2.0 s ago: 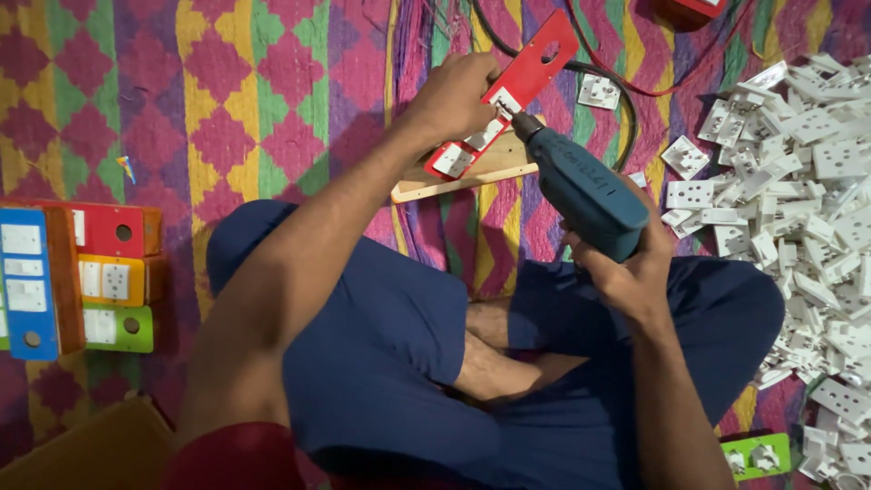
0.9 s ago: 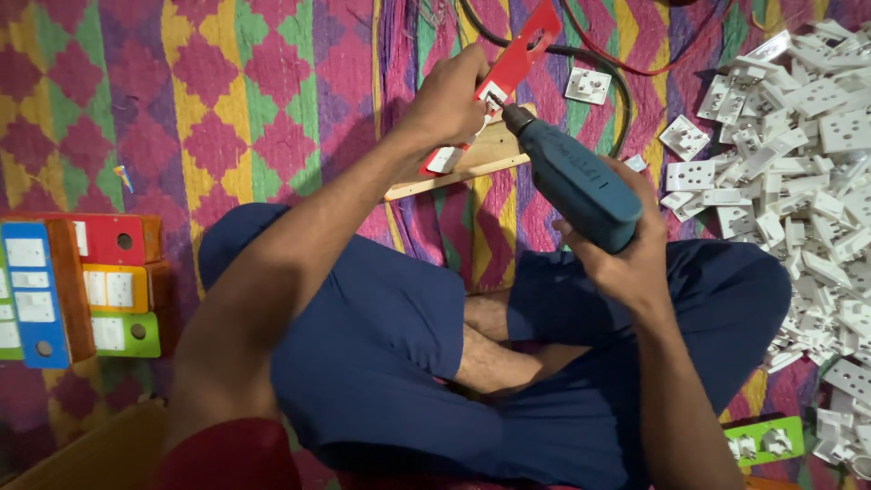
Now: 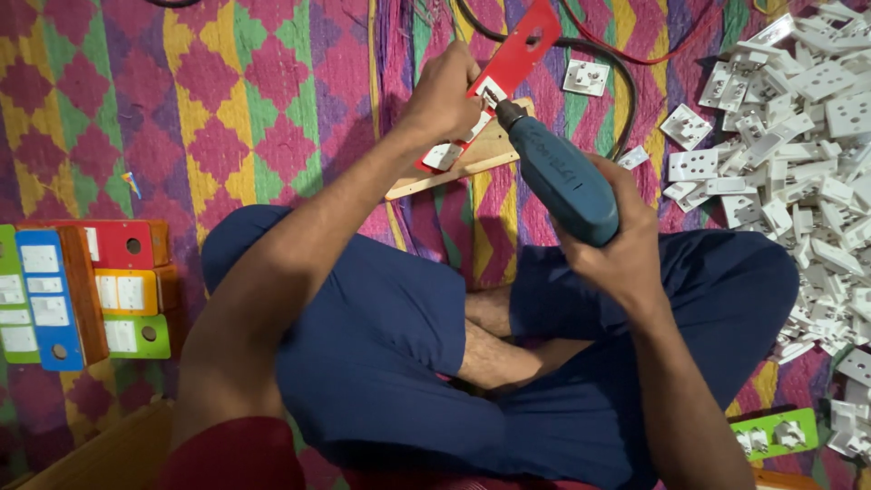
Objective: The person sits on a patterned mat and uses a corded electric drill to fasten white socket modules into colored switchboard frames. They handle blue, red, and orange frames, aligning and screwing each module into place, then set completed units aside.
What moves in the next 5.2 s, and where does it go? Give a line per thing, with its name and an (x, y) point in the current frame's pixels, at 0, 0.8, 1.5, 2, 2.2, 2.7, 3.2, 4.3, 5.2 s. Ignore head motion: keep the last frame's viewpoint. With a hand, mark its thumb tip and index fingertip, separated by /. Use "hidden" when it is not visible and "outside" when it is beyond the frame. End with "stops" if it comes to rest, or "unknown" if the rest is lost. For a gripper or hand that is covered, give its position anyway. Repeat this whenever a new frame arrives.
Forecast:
red switchboard panel with white sockets: (491, 86) (486, 89) (469, 83) (472, 85) (472, 84) (471, 84) (473, 84) (449, 96) (455, 98)
teal corded electric drill: (562, 177) (586, 169) (571, 171) (569, 170) (569, 170) (567, 170) (566, 169) (531, 177) (543, 170)
left hand: (478, 101)/(469, 77) (481, 98)/(473, 76) (475, 104)/(471, 81) (473, 107)/(474, 81) (471, 105)/(471, 72) (474, 104)/(473, 74) (476, 106)/(481, 82) (463, 97)/(461, 94) (465, 109)/(472, 92)
right hand: (554, 214)/(585, 157) (574, 217)/(599, 158) (563, 218)/(590, 158) (561, 216)/(589, 156) (559, 216)/(587, 156) (556, 216)/(585, 155) (558, 215)/(585, 155) (528, 214)/(555, 158) (534, 211)/(556, 159)

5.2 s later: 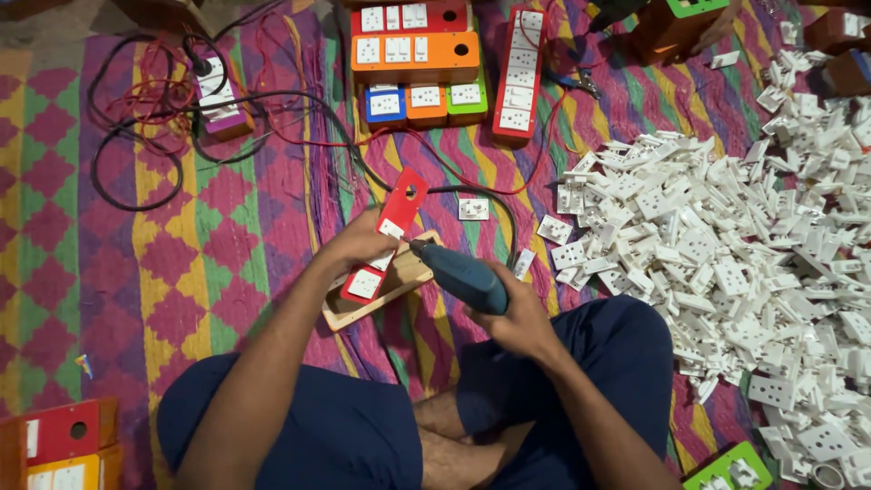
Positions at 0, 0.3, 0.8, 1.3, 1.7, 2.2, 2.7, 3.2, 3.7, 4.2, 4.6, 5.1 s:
red switchboard panel with white sockets: (386, 237) (389, 234) (389, 225) (399, 221) (400, 231) (391, 203) (396, 191) (392, 189) (396, 191) (396, 193) (383, 192) (381, 195)
teal corded electric drill: (463, 276) (466, 277) (475, 273) (482, 267) (480, 267) (497, 259) (496, 262) (492, 262) (486, 264) (481, 272) (464, 272) (468, 278)
left hand: (396, 243)/(399, 230) (399, 246)/(402, 233) (408, 232)/(397, 206) (400, 217)/(404, 210) (415, 236)/(408, 212) (403, 216)/(403, 194) (407, 200)/(410, 198) (402, 201)/(406, 198) (406, 205)/(409, 203) (403, 207)/(405, 208) (391, 201)/(394, 200) (387, 198)/(390, 206)
right hand: (465, 311)/(471, 266) (468, 309)/(478, 262) (475, 307)/(483, 261) (481, 299)/(491, 261) (480, 300)/(487, 267) (502, 301)/(511, 268) (490, 300)/(509, 256) (489, 300)/(506, 253) (484, 303)/(503, 256) (474, 305)/(497, 266) (462, 312)/(493, 251) (464, 320)/(491, 257)

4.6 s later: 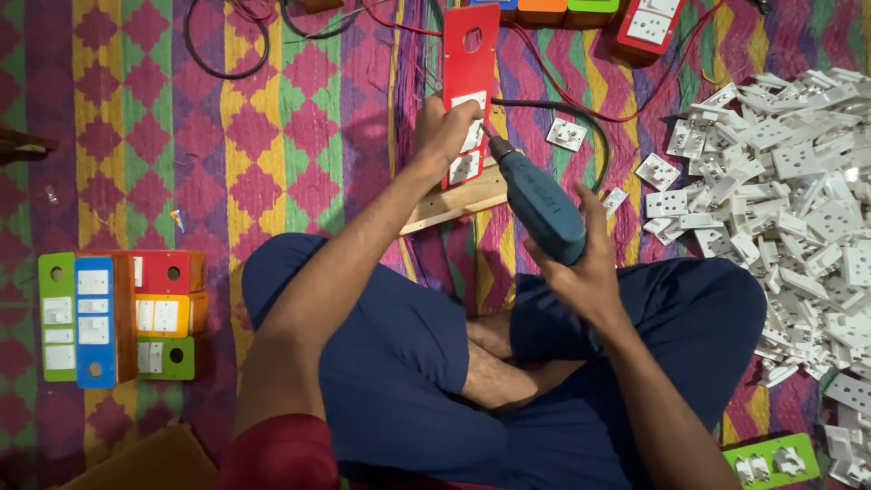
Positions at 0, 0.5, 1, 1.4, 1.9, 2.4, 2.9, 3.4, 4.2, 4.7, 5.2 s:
red switchboard panel with white sockets: (468, 98) (466, 101) (478, 106) (498, 124) (506, 127) (509, 129) (508, 130) (508, 131) (508, 134) (514, 141) (485, 117)
teal corded electric drill: (540, 201) (543, 208) (555, 203) (566, 202) (570, 201) (569, 201) (572, 204) (583, 200) (571, 204) (602, 201) (600, 198)
left hand: (475, 110)/(477, 110) (472, 105)/(473, 115) (482, 115)/(478, 98) (485, 158)/(499, 118) (488, 155)/(503, 127) (489, 157)/(503, 128) (486, 156)/(502, 132) (491, 160)/(505, 128) (487, 161)/(508, 130) (491, 177)/(494, 146) (496, 123)/(494, 102)
right hand: (528, 242)/(579, 185) (529, 251)/(575, 191) (538, 243)/(577, 203) (552, 239)/(582, 203) (555, 236)/(588, 203) (554, 238)/(588, 204) (553, 239)/(588, 210) (569, 232)/(586, 197) (552, 242)/(580, 202) (588, 236)/(603, 196) (586, 233)/(606, 197)

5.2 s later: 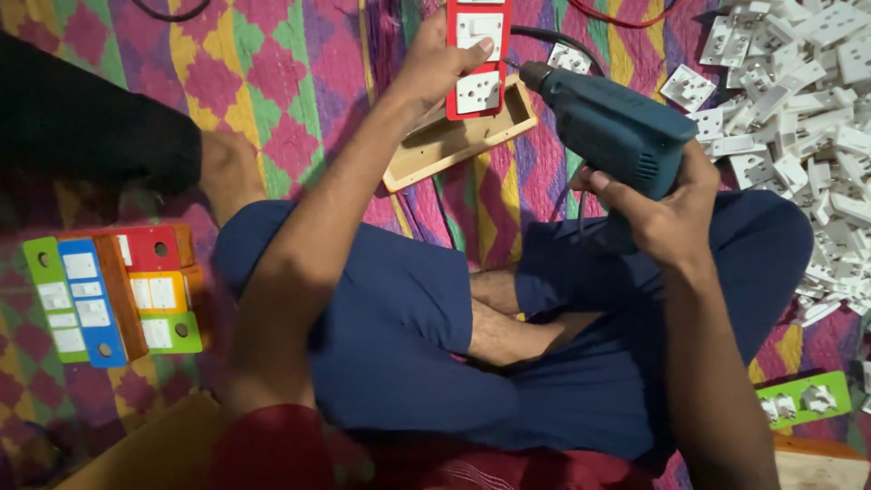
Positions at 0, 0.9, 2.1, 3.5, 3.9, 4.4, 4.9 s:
red switchboard panel with white sockets: (479, 38) (483, 42) (477, 61) (488, 53) stops
left hand: (492, 45)/(488, 18) (494, 50)/(491, 24) (498, 29)/(481, 31) (497, 62)/(491, 38) (493, 53)/(483, 32) (493, 58)/(485, 41) (492, 60)/(485, 45)
right hand: (599, 175)/(623, 130) (594, 170)/(619, 128) (577, 172)/(605, 135) (609, 167)/(629, 130) (596, 176)/(626, 135) stops

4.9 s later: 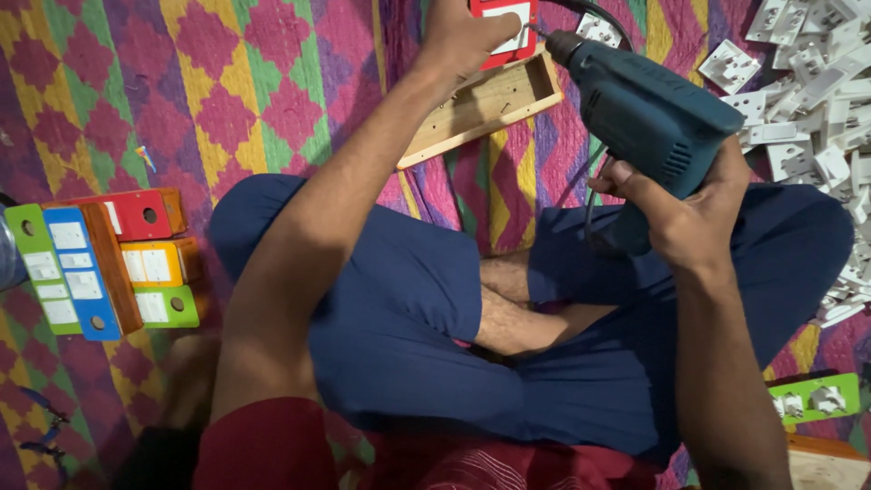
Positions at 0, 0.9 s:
right hand: (622, 161)/(656, 118) (614, 160)/(636, 124)

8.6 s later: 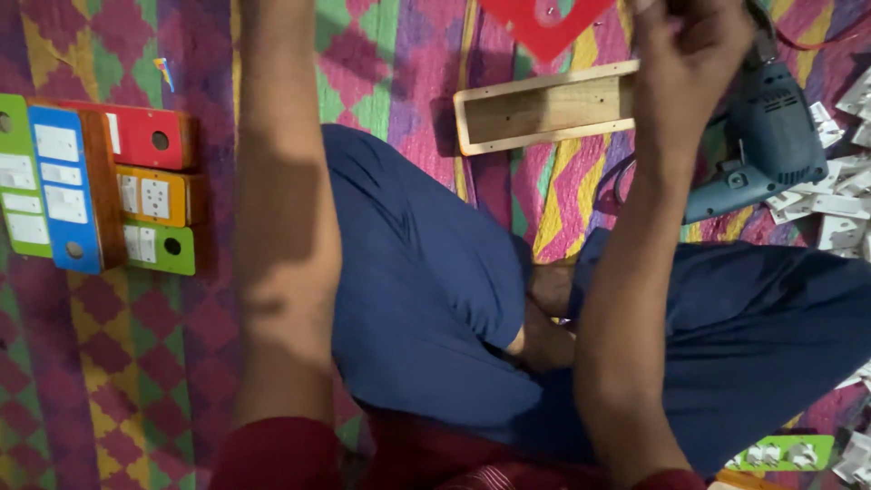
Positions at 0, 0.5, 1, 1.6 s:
red switchboard panel with white sockets: hidden hidden outside (485, 108)
right hand: (646, 5)/(654, 21) (543, 98)/(546, 90) (530, 96)/(537, 94) (714, 166)/(731, 154)

